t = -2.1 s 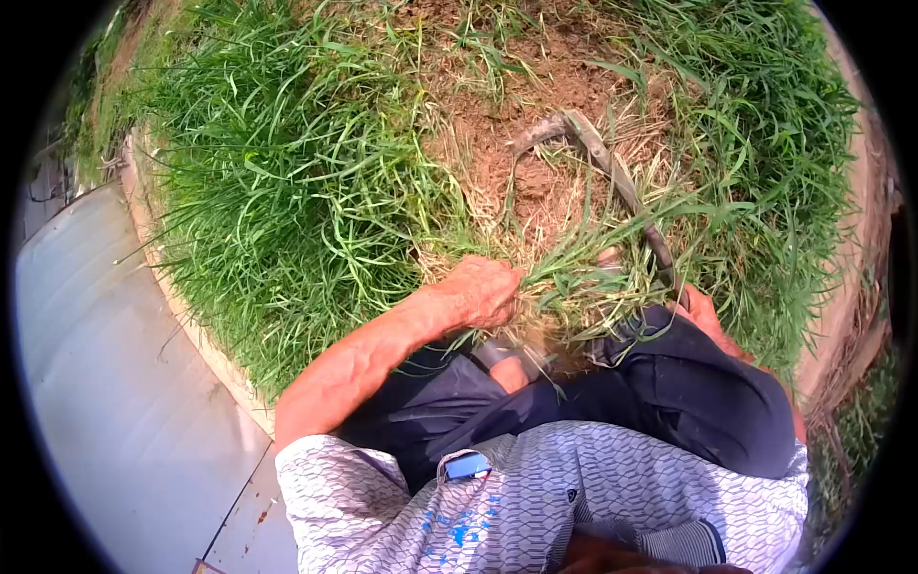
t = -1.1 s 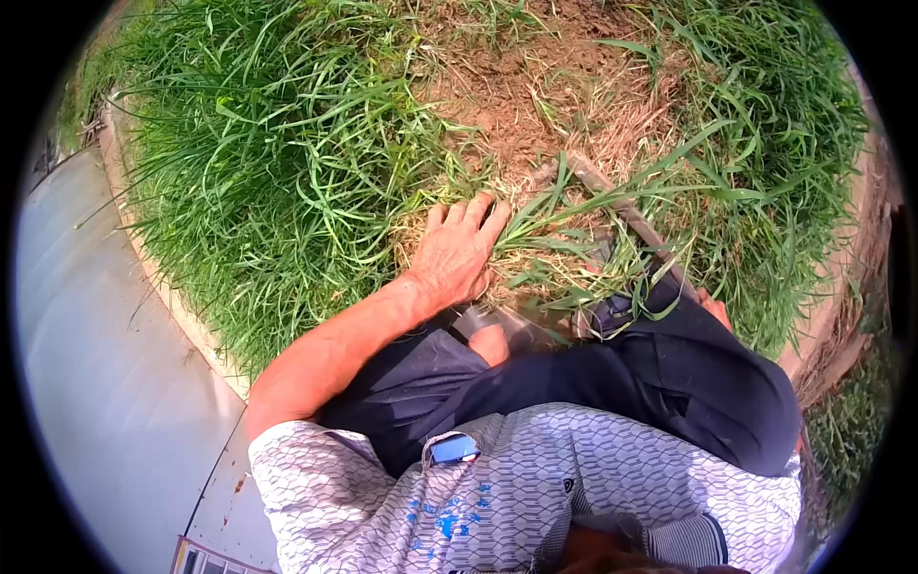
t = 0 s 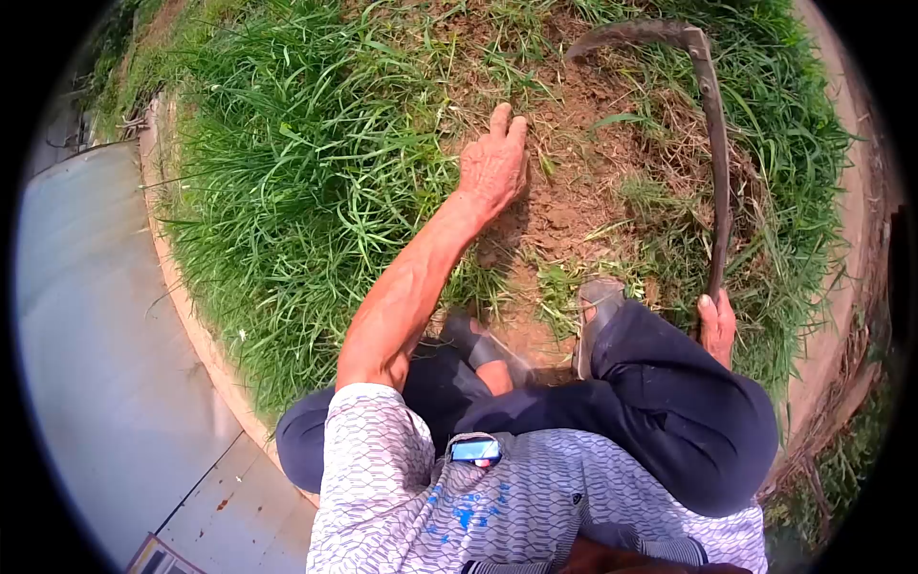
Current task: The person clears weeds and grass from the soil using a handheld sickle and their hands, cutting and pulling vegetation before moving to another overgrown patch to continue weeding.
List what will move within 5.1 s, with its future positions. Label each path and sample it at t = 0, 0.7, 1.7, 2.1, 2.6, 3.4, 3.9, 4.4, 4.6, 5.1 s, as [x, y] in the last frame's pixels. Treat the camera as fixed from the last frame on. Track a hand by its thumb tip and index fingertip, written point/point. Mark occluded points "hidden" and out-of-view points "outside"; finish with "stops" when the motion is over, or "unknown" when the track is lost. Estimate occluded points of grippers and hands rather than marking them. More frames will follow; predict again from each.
wooden-handled sickle: [714, 122] [625, 158] [549, 148] [570, 174] [578, 176] [578, 190] [582, 202] [640, 217] [601, 157] [571, 160]
left hand: [520, 150]/[519, 120] [427, 142]/[420, 144] [417, 148]/[409, 144] [480, 212]/[474, 208] [438, 194]/[437, 180] [381, 204]/[394, 200] [405, 210]/[428, 185] [419, 243]/[419, 237] [476, 283]/[475, 272] [429, 203]/[422, 211]
right hand: [705, 296]/[702, 303] [659, 291]/[661, 291] [600, 257]/[607, 259] [617, 286]/[625, 288] [619, 288]/[626, 287] [629, 293]/[639, 292] [634, 296]/[644, 292] [668, 320]/[675, 323] [643, 281]/[650, 283] [624, 268]/[632, 271]

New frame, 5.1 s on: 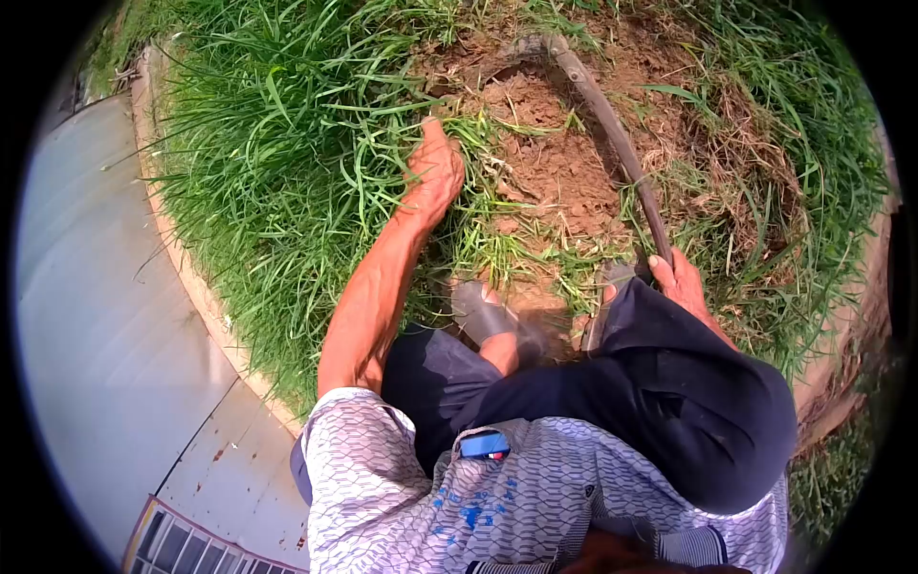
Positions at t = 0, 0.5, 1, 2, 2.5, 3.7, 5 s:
wooden-handled sickle: [614, 129] [612, 111] [548, 117] [542, 129] [564, 176] [647, 159] [634, 148]
left hand: [445, 155]/[437, 164] [559, 232]/[567, 223] [585, 183]/[604, 163] [593, 175]/[592, 168] [614, 216]/[610, 213] [521, 262]/[505, 207] [435, 193]/[423, 199]
right hand: [655, 259]/[661, 261] [654, 254]/[661, 255] [629, 273]/[642, 260] [631, 263]/[644, 256] [653, 302]/[666, 287] [735, 364]/[744, 353] [655, 276]/[659, 274]

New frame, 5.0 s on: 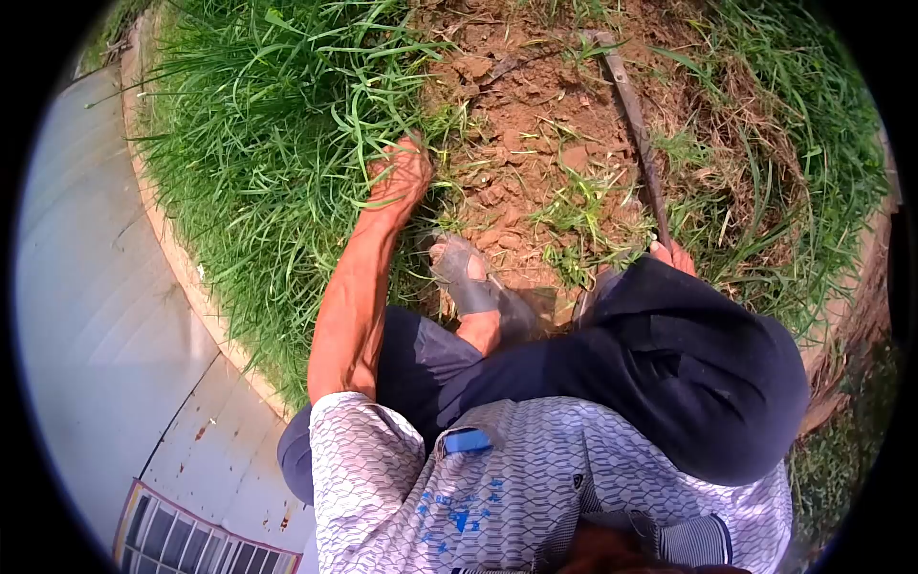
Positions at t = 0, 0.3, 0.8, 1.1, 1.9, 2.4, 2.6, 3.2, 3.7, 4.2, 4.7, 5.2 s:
wooden-handled sickle: [635, 118] [633, 113] [636, 119] [636, 120] [674, 104] [611, 93] [590, 81] [543, 74] [586, 104] [670, 83] [678, 130] [646, 51]
small bunch of green weeds: [577, 208] [577, 208] [595, 243] [567, 213] [646, 261] [628, 232] stops
left hand: [428, 149]/[415, 156] [495, 221]/[494, 211] [585, 257]/[591, 211] [530, 236]/[528, 221] [606, 291]/[609, 244] [374, 172]/[369, 144] [393, 162]/[384, 142] [389, 95]/[378, 96] [414, 144]/[400, 135] [517, 150]/[496, 95] [415, 161]/[416, 145] [460, 231]/[452, 211]
right hand: [652, 247]/[656, 247] [655, 242]/[658, 254] [654, 238]/[659, 254] [654, 239]/[658, 253] [667, 264]/[672, 255] [656, 232]/[659, 225] [640, 216]/[645, 213] [611, 198]/[630, 199] [649, 237]/[653, 237] [680, 232]/[681, 239] [676, 258]/[676, 262] [664, 187]/[670, 189]

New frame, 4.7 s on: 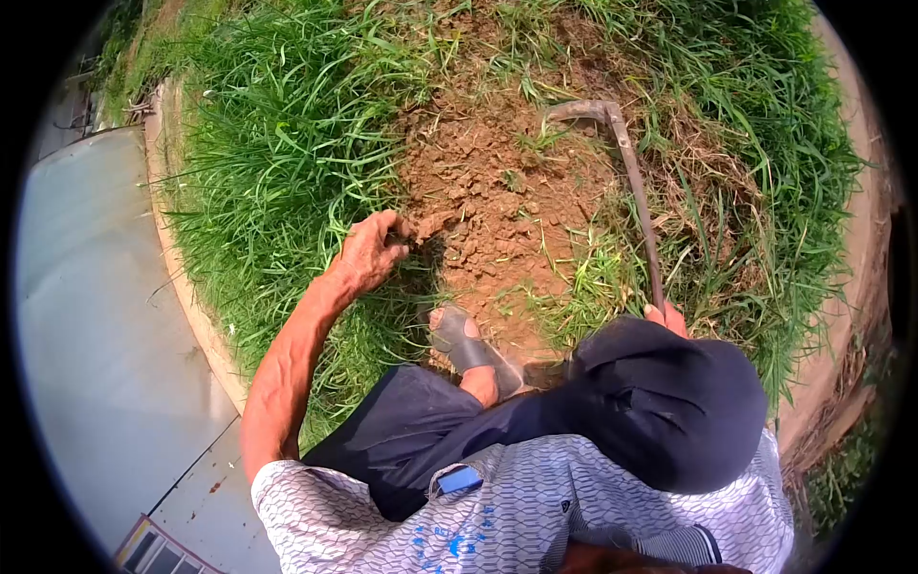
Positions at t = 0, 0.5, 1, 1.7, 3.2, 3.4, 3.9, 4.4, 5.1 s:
wooden-handled sickle: [635, 184] [592, 119] [613, 48] [563, 52] [550, 79] [589, 128] [585, 155] [531, 20] [531, 89]
left hand: [402, 249]/[402, 235] [435, 303]/[428, 288] [488, 301]/[471, 282] [510, 180]/[506, 162] [403, 49]/[394, 46] [397, 61]/[387, 62] [395, 66]/[388, 73] [386, 43]/[382, 47] [369, 75]/[365, 79]
right hand: [648, 303]/[651, 307] [624, 241]/[633, 241] [652, 185]/[655, 190] [622, 185]/[631, 190] [601, 217]/[616, 222] [641, 276]/[649, 277] [640, 298]/[651, 297] [569, 151]/[588, 158] [586, 224]/[602, 223]

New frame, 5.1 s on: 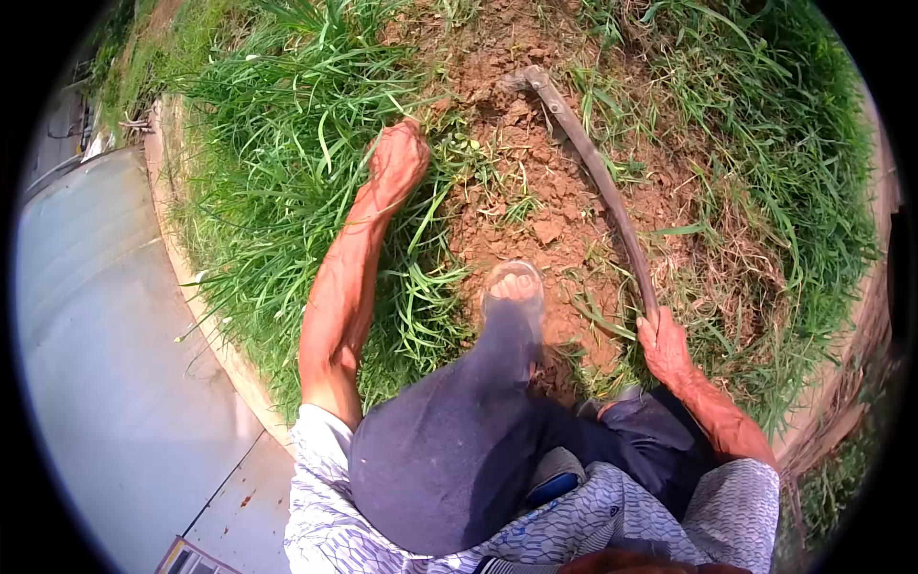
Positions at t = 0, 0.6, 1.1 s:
wooden-handled sickle: [594, 164] [593, 184] [666, 216]
left hand: [417, 137]/[411, 140] [434, 146]/[422, 151] [491, 234]/[481, 232]
right hand: [637, 319]/[649, 314] [638, 329]/[650, 323] [704, 364]/[712, 354]

